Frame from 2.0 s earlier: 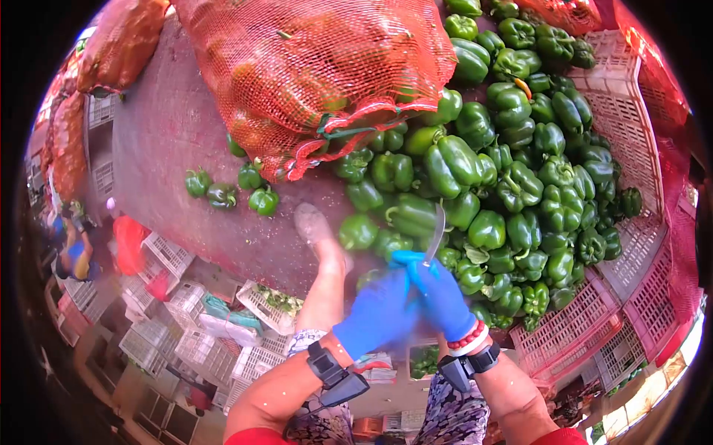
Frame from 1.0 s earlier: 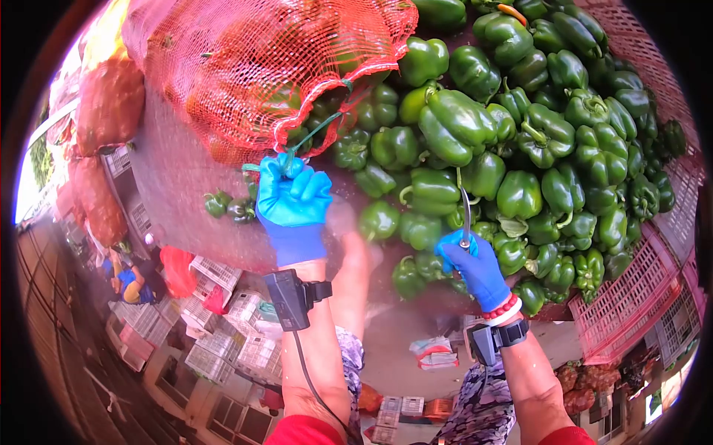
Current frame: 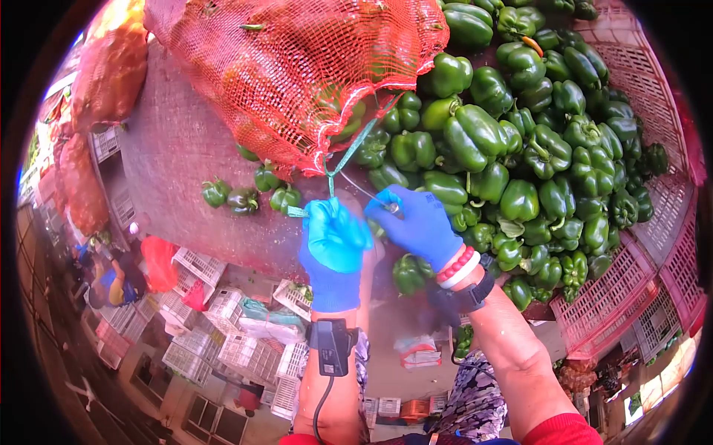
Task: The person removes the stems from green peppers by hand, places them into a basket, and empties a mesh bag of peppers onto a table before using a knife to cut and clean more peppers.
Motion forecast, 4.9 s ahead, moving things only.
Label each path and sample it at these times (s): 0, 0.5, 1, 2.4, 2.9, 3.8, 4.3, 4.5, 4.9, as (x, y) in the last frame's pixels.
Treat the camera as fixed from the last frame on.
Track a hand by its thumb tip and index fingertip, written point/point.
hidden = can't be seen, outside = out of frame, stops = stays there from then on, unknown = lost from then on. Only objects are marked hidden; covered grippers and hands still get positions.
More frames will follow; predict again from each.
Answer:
curved knife: (365, 191) (333, 185) (441, 204) (343, 170) (483, 145) (480, 114) (564, 133) (539, 172) (385, 124)
green tie string: (343, 159) (339, 164) (369, 126) (342, 164) (398, 179) (332, 226) (311, 189) (272, 210) (270, 173)
left hand: (312, 199)/(333, 218) (311, 203)/(330, 223) (362, 175)/(343, 156) (377, 199)/(364, 187) (394, 190)/(390, 171) (300, 308)/(336, 324) (243, 278)/(287, 284) (185, 328)/(253, 377) (193, 267)/(225, 297)
right hand: (370, 212)/(382, 207) (345, 189)/(353, 182) (437, 221)/(446, 219) (379, 154)/(381, 154) (456, 164)/(458, 141) (458, 122)/(450, 104) (548, 140)/(536, 137) (529, 179)/(507, 160) (360, 127)/(368, 125)

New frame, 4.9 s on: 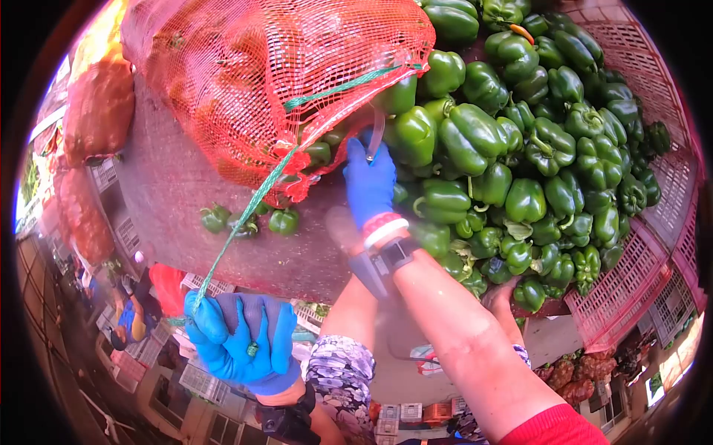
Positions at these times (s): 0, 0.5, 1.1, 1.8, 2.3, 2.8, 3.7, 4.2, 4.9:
curved knife: (375, 136) (405, 185) (522, 277) (607, 369) hidden hidden hidden (614, 303) (559, 295)
green tie string: (247, 211) (344, 199) (448, 281) (602, 340) hidden hidden hidden hidden hidden
left hand: (183, 315)/(218, 342) (261, 246)/(289, 234) (376, 255)/(386, 247) (568, 397)/(562, 388) (604, 404)/(608, 385) (565, 388)/(561, 381) (546, 386)/(542, 355) (305, 397)/(306, 390) (302, 182)/(218, 166)
right hand: (349, 142)/(358, 138) (367, 186)/(360, 182) (538, 363)/(546, 376) (599, 392)/(586, 380) unknown

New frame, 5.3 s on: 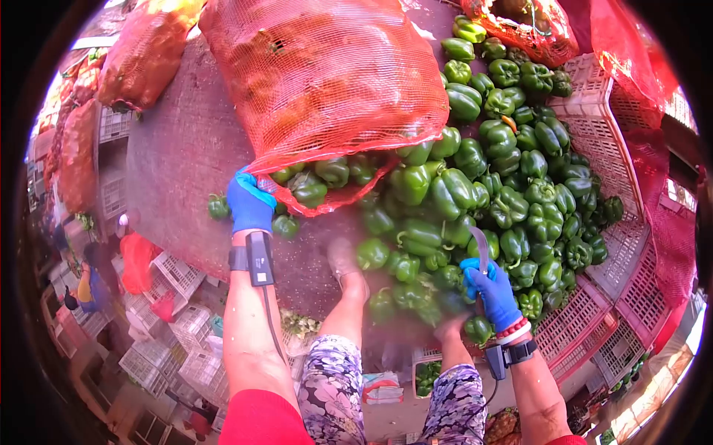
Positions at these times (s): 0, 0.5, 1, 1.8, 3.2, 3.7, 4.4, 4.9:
curved knife: (481, 251) (447, 158) (366, 153) (478, 272) (575, 375) (560, 363) stops
red mesh bag of peppers: (323, 89) (314, 89) (319, 98) (351, 170) (298, 92) stops
left hand: (262, 180)/(266, 181) (277, 198)/(279, 193) (284, 191)/(283, 190) (381, 316)/(367, 312) (497, 256)/(493, 216) (496, 249)/(485, 209) (485, 245)/(481, 205) (487, 246)/(480, 204)
right hand: (470, 271)/(465, 266) (420, 172)/(417, 171) (344, 143)/(347, 154) (442, 294)/(442, 291) (570, 371)/(575, 370) (556, 360)/(556, 362) stops

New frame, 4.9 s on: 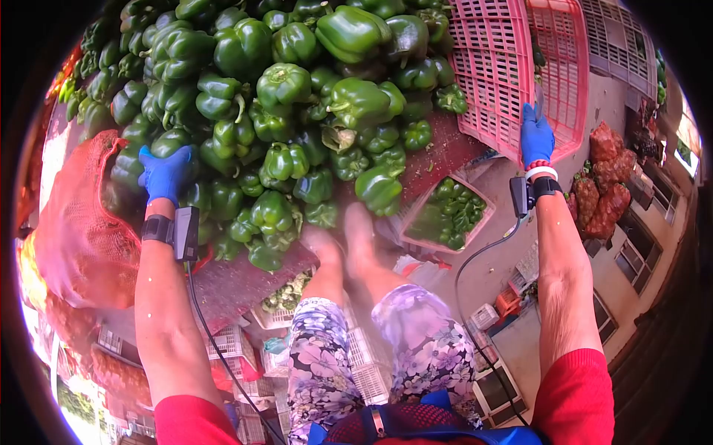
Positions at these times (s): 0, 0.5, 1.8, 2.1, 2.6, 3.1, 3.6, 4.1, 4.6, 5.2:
curved knife: (538, 105) (538, 102) (537, 71) (525, 103) (498, 162) (467, 219) (360, 243) (391, 253) (370, 252) (419, 253)
left hand: (189, 147)/(143, 148) (189, 149)/(143, 149) (267, 333)/(262, 334) (332, 358)/(331, 362) (281, 273)/(264, 273) (283, 287)/(277, 283) (306, 268)/(305, 267) (378, 279)/(375, 268) (373, 267)/(371, 270) (418, 268)/(415, 267)
right hand: (528, 105)/(531, 111) (527, 104)/(531, 109) (524, 80)/(526, 71) (526, 70)/(530, 68) (546, 106)/(547, 91) (468, 211)/(482, 186) (357, 254)/(353, 251) (384, 264)/(378, 255) (432, 272)/(443, 263) (437, 278)/(438, 265)

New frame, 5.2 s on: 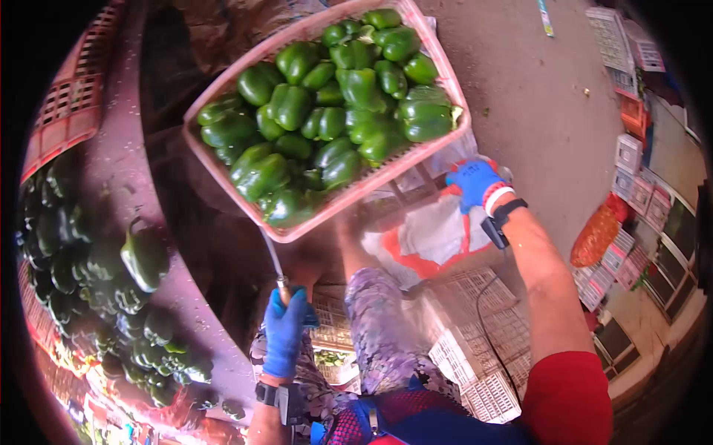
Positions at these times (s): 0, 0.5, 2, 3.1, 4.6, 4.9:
curved knife: (276, 267) (224, 246) (340, 190) (336, 327) (288, 173) (306, 197)
stool with white and red sack cover: (432, 231) (431, 275) hidden hidden hidden hidden
large green pepper: (145, 258) (145, 258) (145, 258) (145, 258) (253, 167) (253, 149)
left hand: (300, 294)/(299, 291) (245, 277)/(249, 276) (320, 220)/(313, 210) (327, 337)/(312, 321) (238, 223)/(224, 158) (250, 212)/(212, 134)
right hand: (468, 211)/(453, 184) (457, 300)/(456, 283) (392, 272)/(400, 265) (364, 341)/(333, 304) (295, 207)/(289, 150) (301, 199)/(320, 140)

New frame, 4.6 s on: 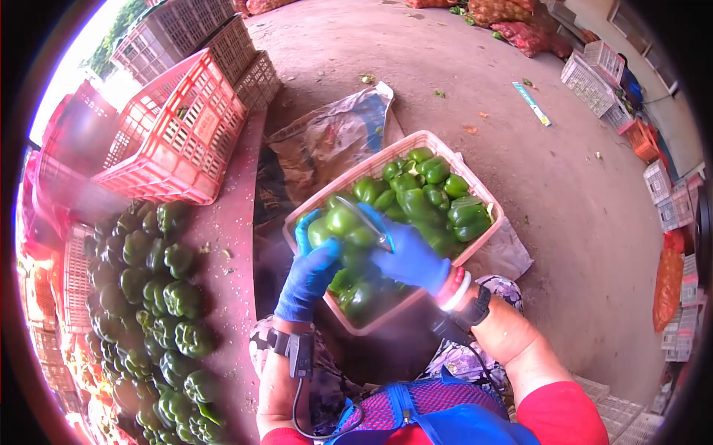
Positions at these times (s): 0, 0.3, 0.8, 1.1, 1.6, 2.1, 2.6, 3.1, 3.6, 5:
curved knife: (365, 220) (378, 238) (395, 225) (364, 199) (398, 209) (458, 208) (431, 191) (407, 176) (386, 164) (522, 178)
large green pepper: (341, 228) (343, 211) (305, 202) (348, 229) (373, 242) (414, 245) (312, 198) (315, 194) (360, 220) (393, 140)
left hand: (328, 245)/(323, 214) (339, 232)/(318, 194) (290, 214)/(290, 187) (349, 250)/(333, 213) (381, 269)/(360, 218) (421, 271)/(414, 223) (270, 195)/(308, 169) (275, 183)/(307, 165) (332, 208)/(346, 188) (415, 145)/(402, 137)
right hand: (370, 249)/(366, 204) (374, 243)/(385, 193) (390, 237)/(401, 201) (364, 252)/(359, 203) (388, 271)/(382, 214) (443, 267)/(432, 217) (502, 197)/(446, 181) (442, 187)/(456, 170) (377, 189)/(377, 186) (507, 175)/(494, 182)

